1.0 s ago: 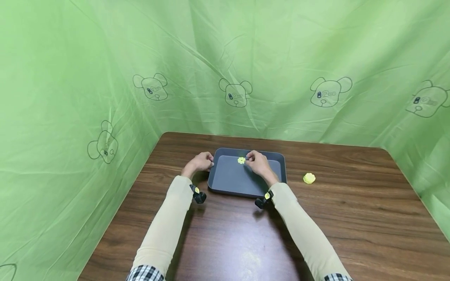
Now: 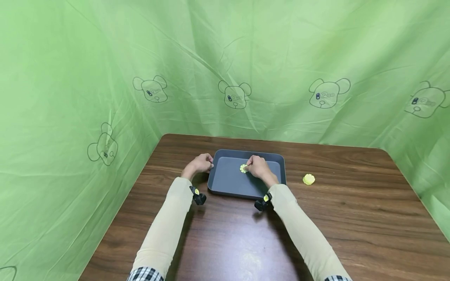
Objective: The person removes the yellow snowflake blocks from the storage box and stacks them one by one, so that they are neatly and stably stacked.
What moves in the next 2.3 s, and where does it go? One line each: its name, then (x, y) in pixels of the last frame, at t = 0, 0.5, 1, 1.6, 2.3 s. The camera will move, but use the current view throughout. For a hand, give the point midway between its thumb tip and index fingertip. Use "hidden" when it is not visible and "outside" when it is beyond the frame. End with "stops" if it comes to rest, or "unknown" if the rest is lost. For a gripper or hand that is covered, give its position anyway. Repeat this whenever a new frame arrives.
yellow snowflake block: (244, 169) (249, 168) (265, 167) (286, 167) (310, 173)
right hand: (245, 168) (253, 167) (269, 165) (291, 166) (316, 172)

